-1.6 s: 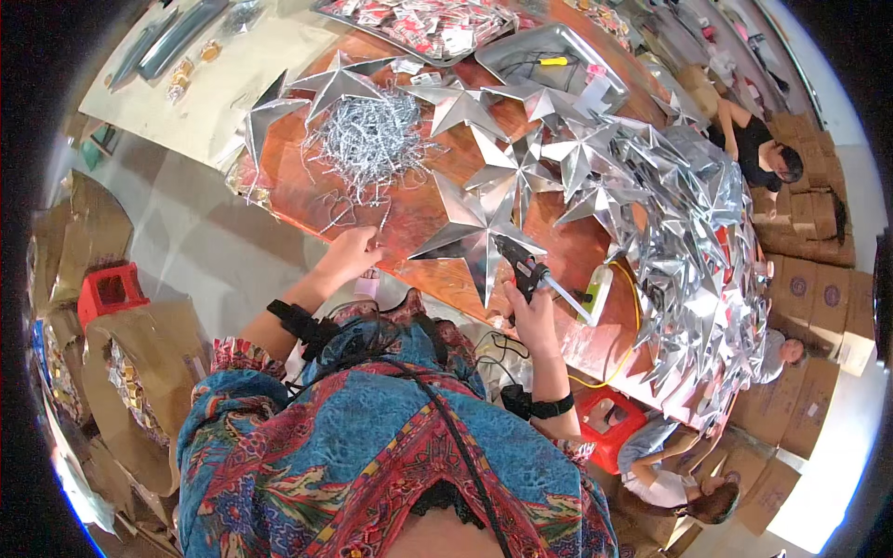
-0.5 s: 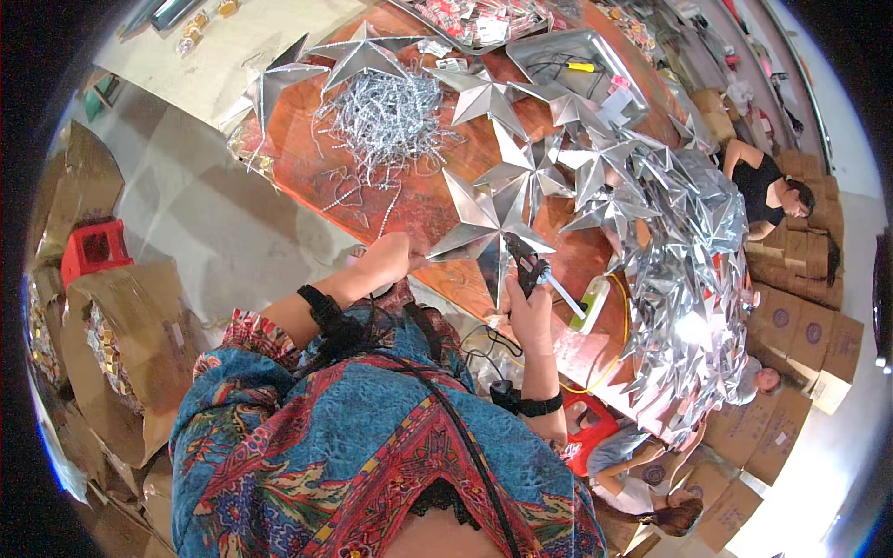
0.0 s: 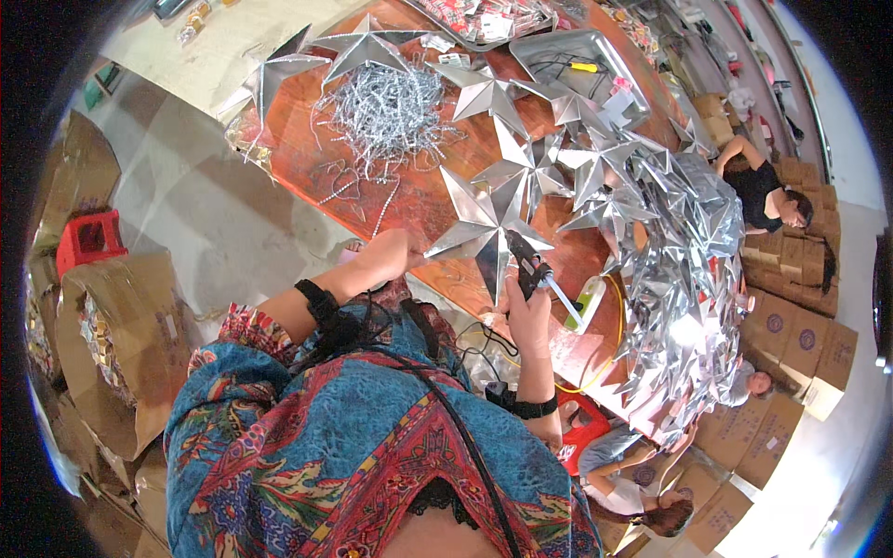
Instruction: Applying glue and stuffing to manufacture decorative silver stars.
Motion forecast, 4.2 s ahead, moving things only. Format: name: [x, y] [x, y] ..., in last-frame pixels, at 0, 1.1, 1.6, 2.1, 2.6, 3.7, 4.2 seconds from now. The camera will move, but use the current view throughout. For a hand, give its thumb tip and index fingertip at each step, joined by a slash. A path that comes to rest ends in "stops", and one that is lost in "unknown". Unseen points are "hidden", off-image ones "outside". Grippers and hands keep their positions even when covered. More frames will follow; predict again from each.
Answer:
black hot glue gun: [530, 264] [508, 267] [510, 269] [502, 273] [496, 273] [481, 281] [479, 282]
right hand: [508, 279]/[512, 279] [494, 288]/[499, 289] [495, 287]/[502, 285] [490, 294]/[498, 297] [481, 297]/[495, 301] [471, 307]/[485, 298] [467, 302]/[486, 298]

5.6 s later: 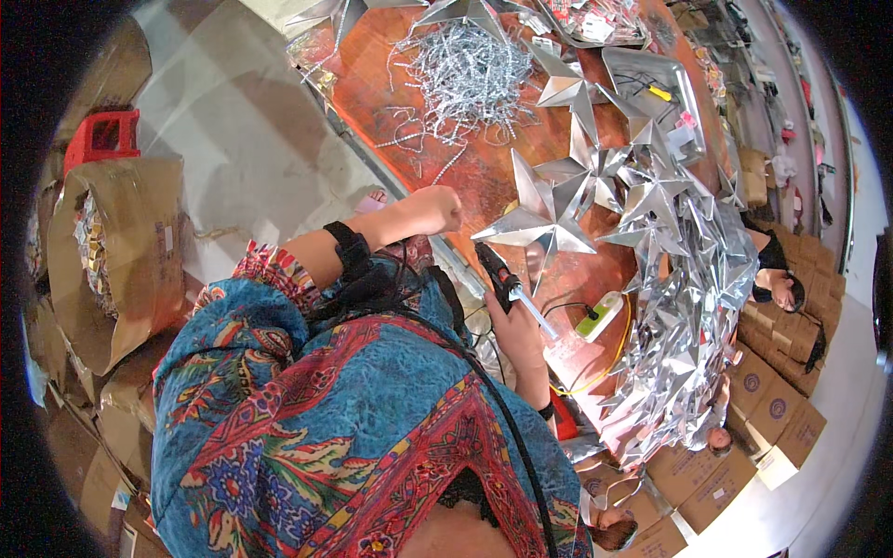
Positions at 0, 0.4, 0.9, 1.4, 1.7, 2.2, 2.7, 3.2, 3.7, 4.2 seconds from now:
black hot glue gun: [501, 276] [499, 277] [497, 275] [495, 276] [497, 276] [574, 324] [560, 292] [601, 305] [578, 265] [576, 262]
right hand: [487, 297]/[501, 285] [488, 296]/[501, 291] [487, 297]/[499, 291] [485, 296]/[500, 288] [488, 295]/[503, 284] [568, 323]/[593, 318] [553, 309]/[571, 300] [590, 304]/[599, 306] [566, 275]/[563, 270] [565, 270]/[559, 274]

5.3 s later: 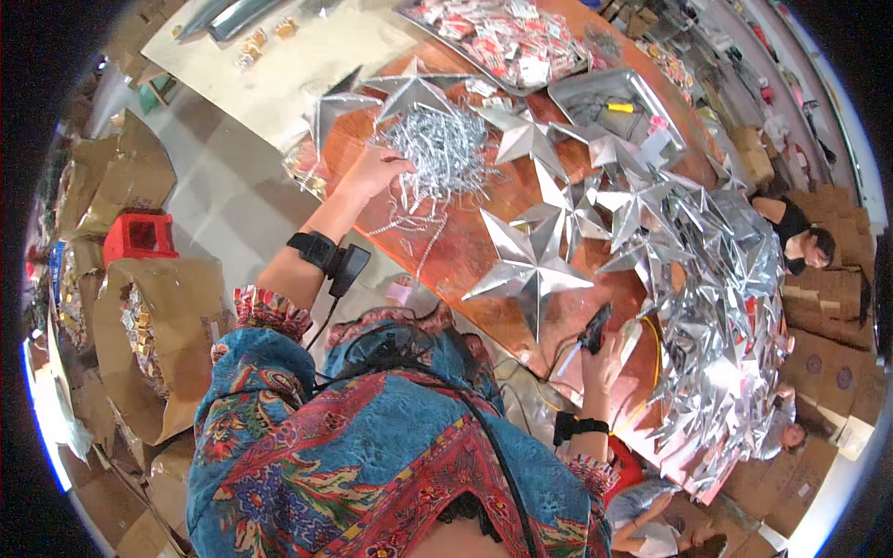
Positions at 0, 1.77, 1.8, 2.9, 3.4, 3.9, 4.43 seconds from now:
silver bead strand: hidden [492, 158] [495, 158] [514, 137] [525, 153] [526, 162] [543, 180]
left hand: [409, 162]/[409, 168] [472, 146]/[470, 148] [474, 149]/[473, 150] [505, 131]/[507, 135] [511, 153]/[510, 155] [498, 162]/[502, 169] [462, 170]/[462, 171]
right hand: [588, 342]/[605, 333] [502, 163]/[495, 164] [506, 164]/[497, 166] [528, 137]/[515, 143] [541, 156]/[529, 154] [560, 156]/[556, 156] [625, 201]/[619, 201]

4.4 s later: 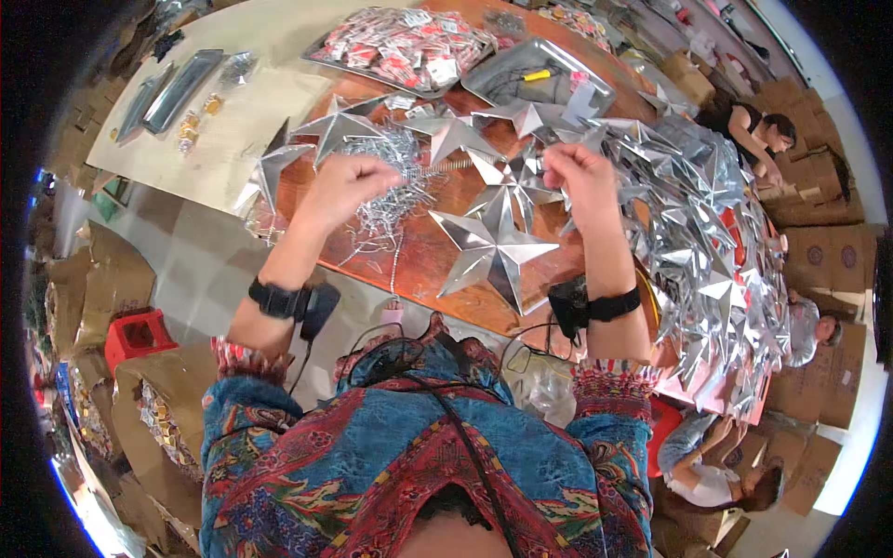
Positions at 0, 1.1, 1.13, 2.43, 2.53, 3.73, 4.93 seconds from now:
silver bead strand: [467, 163] [464, 279] [464, 279] [422, 253] [416, 260] [465, 276] [466, 278]
left hand: [392, 180]/[394, 181] [416, 309]/[414, 315] [417, 309]/[415, 315] [393, 249]/[396, 250] [388, 233]/[393, 234] [422, 315]/[418, 320] [422, 316]/[419, 321]
right hand: [550, 154]/[546, 157] [502, 248]/[505, 250] [502, 248]/[505, 250] [512, 298]/[510, 290] [488, 327]/[480, 315] [503, 248]/[507, 250] [503, 247]/[509, 248]

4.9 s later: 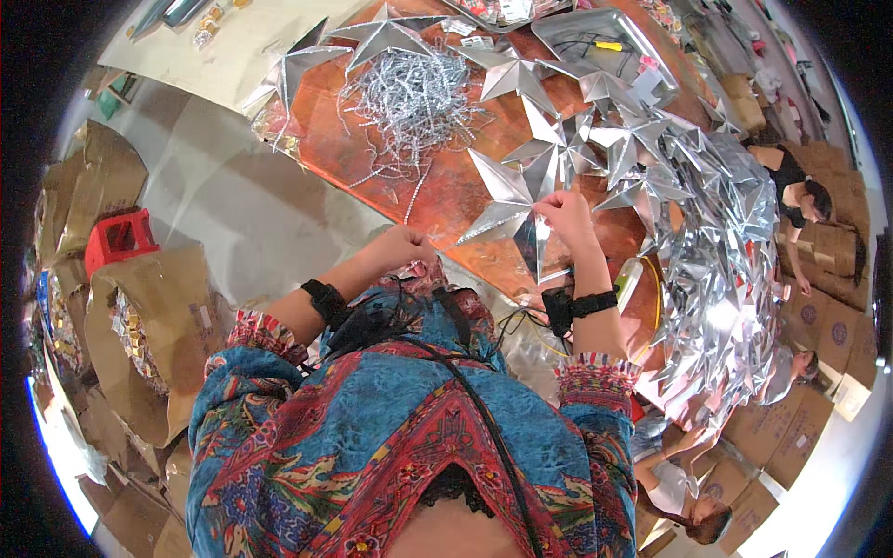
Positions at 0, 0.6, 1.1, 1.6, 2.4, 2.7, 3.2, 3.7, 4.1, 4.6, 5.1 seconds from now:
silver bead strand: [488, 229] [489, 230] [489, 229] [489, 229] [488, 229] [485, 226] [486, 223] [482, 220] [481, 215] [496, 212] [506, 207]
left hand: [432, 259]/[427, 263] [432, 260]/[430, 263] [434, 259]/[429, 262] [437, 254]/[429, 259] [436, 248]/[435, 253] [437, 246]/[435, 250] [438, 246]/[432, 250] [436, 243]/[430, 246] [431, 242]/[431, 243] [482, 213]/[482, 202] [501, 210]/[497, 205]

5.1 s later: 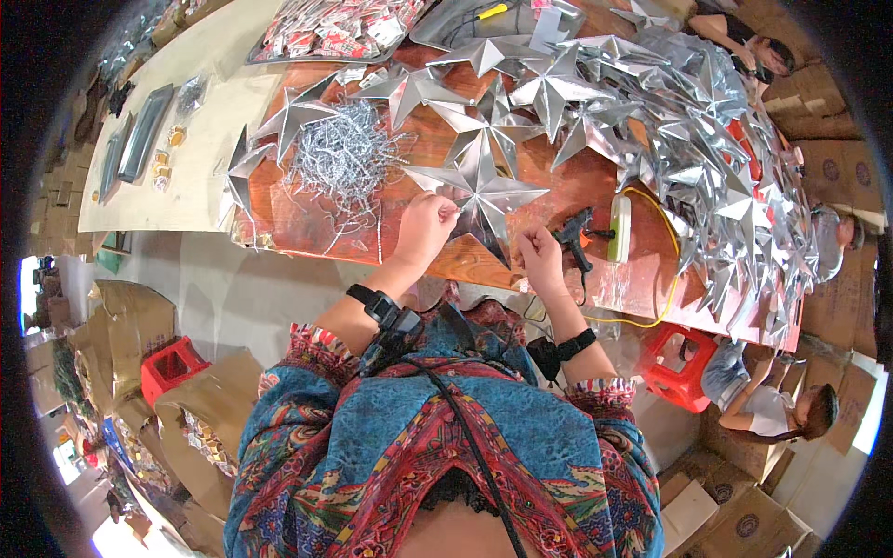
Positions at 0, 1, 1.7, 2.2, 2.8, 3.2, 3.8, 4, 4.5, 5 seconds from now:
silver bead strand: [462, 209] [462, 209] [461, 211] [444, 227] stops
left hand: [457, 215]/[452, 212] [459, 210]/[450, 209] [463, 204]/[451, 205] [450, 205]/[449, 208] [437, 226]/[441, 214] [444, 226]/[438, 218] [427, 216]/[427, 214] [388, 218]/[394, 214] [334, 210]/[333, 220] [370, 206]/[365, 190]
right hand: [521, 237]/[521, 239] [506, 241]/[506, 243] [504, 239]/[506, 243] [479, 241]/[468, 226] [492, 238]/[481, 222] [510, 246]/[505, 236] [485, 265]/[478, 253] [459, 277]/[451, 263] [555, 241]/[563, 227] [575, 254]/[586, 237]

